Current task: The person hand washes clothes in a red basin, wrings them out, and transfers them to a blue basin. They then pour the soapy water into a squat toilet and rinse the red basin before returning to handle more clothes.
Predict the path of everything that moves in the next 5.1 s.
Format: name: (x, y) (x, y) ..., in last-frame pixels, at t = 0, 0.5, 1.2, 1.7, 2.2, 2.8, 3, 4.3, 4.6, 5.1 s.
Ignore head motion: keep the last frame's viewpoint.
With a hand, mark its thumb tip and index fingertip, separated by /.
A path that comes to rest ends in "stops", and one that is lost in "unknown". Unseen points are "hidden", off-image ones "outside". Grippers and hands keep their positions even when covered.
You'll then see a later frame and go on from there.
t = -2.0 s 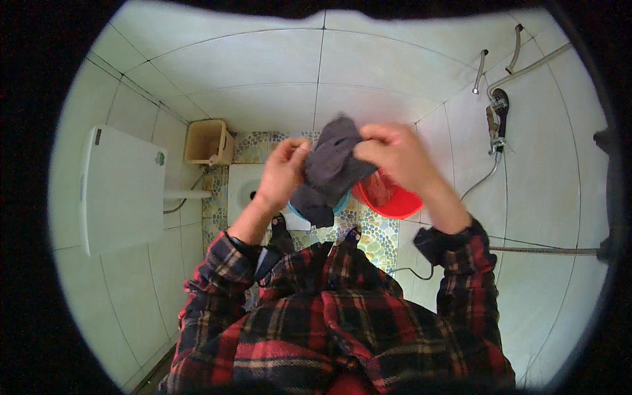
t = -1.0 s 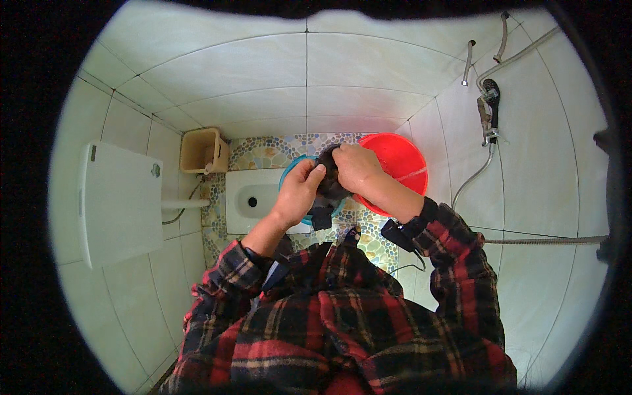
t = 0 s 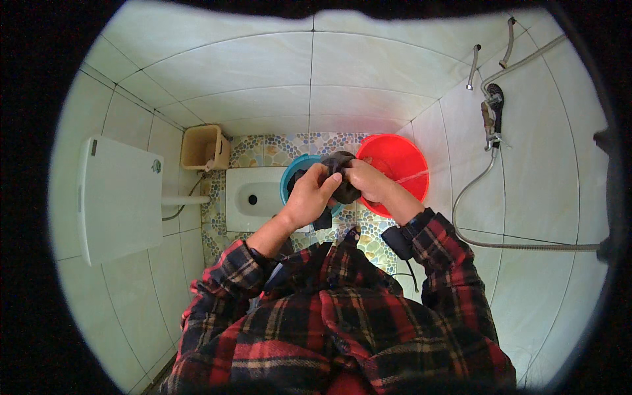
dark gray pants: (341, 181) (342, 177) (332, 195) (340, 190) (332, 184) (331, 189) (330, 190) (354, 139) (361, 142) (358, 145)
left hand: (338, 176)/(332, 182) (312, 166)/(314, 179) (323, 174)/(318, 184) (325, 181)/(320, 168) (314, 164)/(307, 164) (327, 161)/(324, 171) (330, 166)/(324, 178) (346, 121)/(355, 105) (291, 150)/(288, 155) (298, 175)/(315, 182)
right hand: (335, 175)/(328, 178) (365, 154)/(354, 155) (338, 183)/(341, 189) (350, 162)/(354, 161) (348, 176)/(344, 157) (348, 182)/(344, 177) (341, 188)/(337, 184) (353, 158)/(348, 145) (405, 118)/(383, 106) (429, 112)/(403, 97)

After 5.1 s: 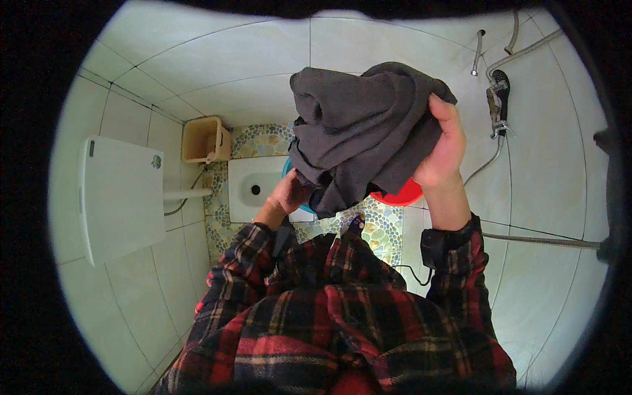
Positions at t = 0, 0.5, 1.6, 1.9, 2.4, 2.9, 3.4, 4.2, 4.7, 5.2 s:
dark gray pants: (360, 133) (341, 173) (304, 183) (303, 186) (308, 164) (320, 169) (333, 180) (321, 161) (325, 163) (327, 164)
left hand: (299, 164)/(317, 171) (294, 185)/(307, 187) (269, 160)/(300, 152) (263, 161)/(290, 152) (283, 169)/(290, 151) (308, 156)/(320, 139) (321, 168)/(332, 151) (292, 159)/(290, 164) (321, 186)/(313, 183) (311, 169)/(305, 177)
right hand: (436, 98)/(407, 82) (384, 127)/(364, 124) (319, 169)/(315, 163) (328, 164)/(320, 163) (334, 115)/(320, 111) (322, 174)/(312, 173) (333, 180)/(320, 169) (344, 161)/(350, 161) (349, 151)/(348, 158) (365, 140)/(366, 140)

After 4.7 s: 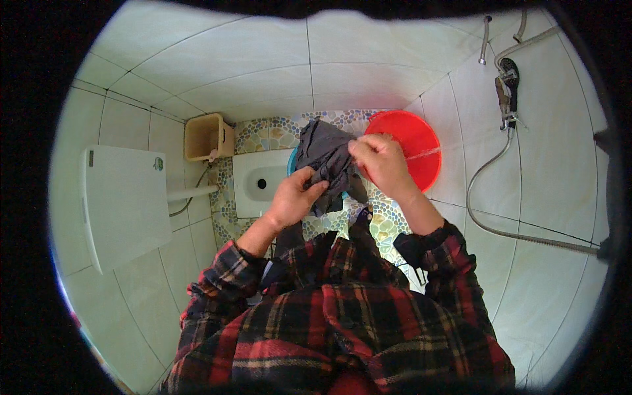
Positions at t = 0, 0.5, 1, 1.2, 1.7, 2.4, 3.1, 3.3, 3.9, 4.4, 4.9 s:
dark gray pants: (327, 162) (329, 163) (331, 162) (331, 166) (330, 167) (325, 170) (324, 161) (324, 162) (352, 173) (340, 168) (338, 171)
left hand: (324, 185)/(315, 182) (313, 169)/(306, 177) (337, 178)/(329, 181) (340, 184)/(332, 184) (304, 165)/(308, 174) (321, 181)/(315, 184) (343, 191)/(334, 190) (349, 194)/(342, 193) (300, 184)/(298, 177) (311, 165)/(312, 162) (331, 166)/(324, 172)
right hand: (351, 150)/(351, 156) (368, 136)/(369, 135) (336, 182)/(329, 177) (335, 178)/(330, 173) (343, 170)/(342, 165) (344, 151)/(349, 158) (322, 175)/(320, 168) (329, 181)/(326, 175) (378, 176)/(367, 166) (372, 147)/(362, 136) (351, 171)/(353, 167)

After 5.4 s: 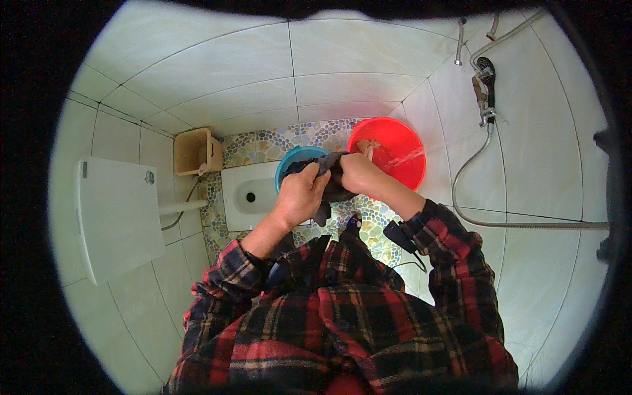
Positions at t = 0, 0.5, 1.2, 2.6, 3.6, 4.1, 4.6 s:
dark gray pants: (333, 181) (336, 189) (324, 168) (327, 168) (322, 178) (315, 175) (332, 150)
left hand: (328, 175)/(316, 180) (327, 187)/(324, 184) (313, 165)/(322, 161) (320, 187)/(321, 177) (316, 175)/(305, 173) (297, 129)/(305, 138) (291, 130)/(297, 133)
right hand: (340, 177)/(339, 173) (330, 182)/(321, 181) (321, 192)/(318, 173) (351, 151)/(347, 142) (331, 151)/(330, 149) (330, 165)/(332, 152) (359, 115)/(367, 118)

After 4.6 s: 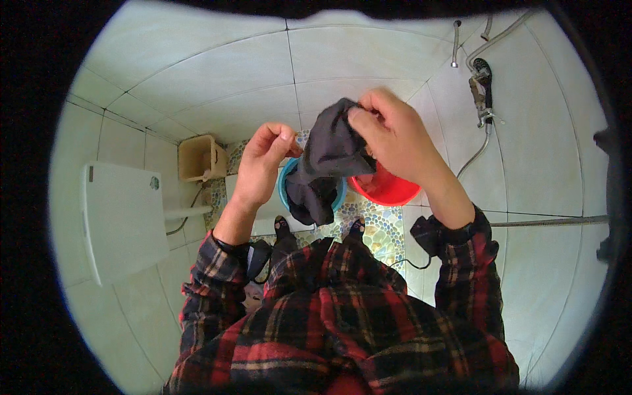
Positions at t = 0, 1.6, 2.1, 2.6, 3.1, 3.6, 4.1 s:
dark gray pants: (330, 153) (325, 140) (317, 176) (408, 94) (406, 100) (399, 141) (374, 171)
left hand: (291, 135)/(297, 138) (267, 125)/(274, 131) (304, 140)/(307, 144) (337, 170)/(333, 161) (423, 50)/(430, 47) (396, 168)/(384, 164) (315, 175)/(313, 178)
right hand: (355, 119)/(363, 122) (384, 130)/(376, 123) (332, 161)/(340, 155) (508, 54)/(497, 34) (569, 132)/(563, 109) (460, 149)/(464, 142) (384, 180)/(386, 177)

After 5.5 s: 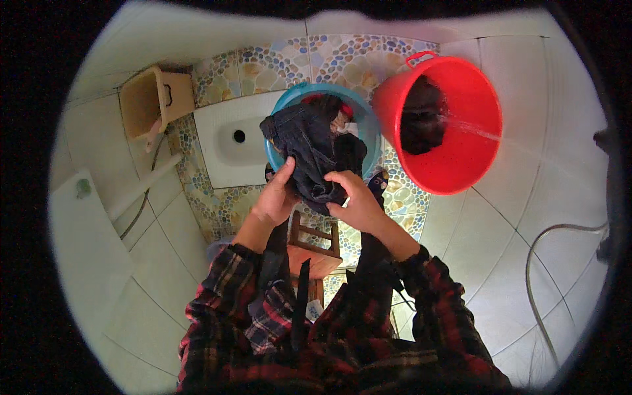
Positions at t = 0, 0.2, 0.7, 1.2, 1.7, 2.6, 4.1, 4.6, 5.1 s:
dark jeans with yellow lettering: (310, 153) (318, 153) (381, 176) (497, 125) (372, 246) (412, 310) (266, 164) (405, 242) (344, 162)
left hand: (287, 159)/(306, 158) (304, 178)/(311, 157) (357, 343)/(361, 270) unknown
right hand: (332, 204)/(328, 176) (347, 229)/(347, 193) (503, 341)/(538, 238) unknown

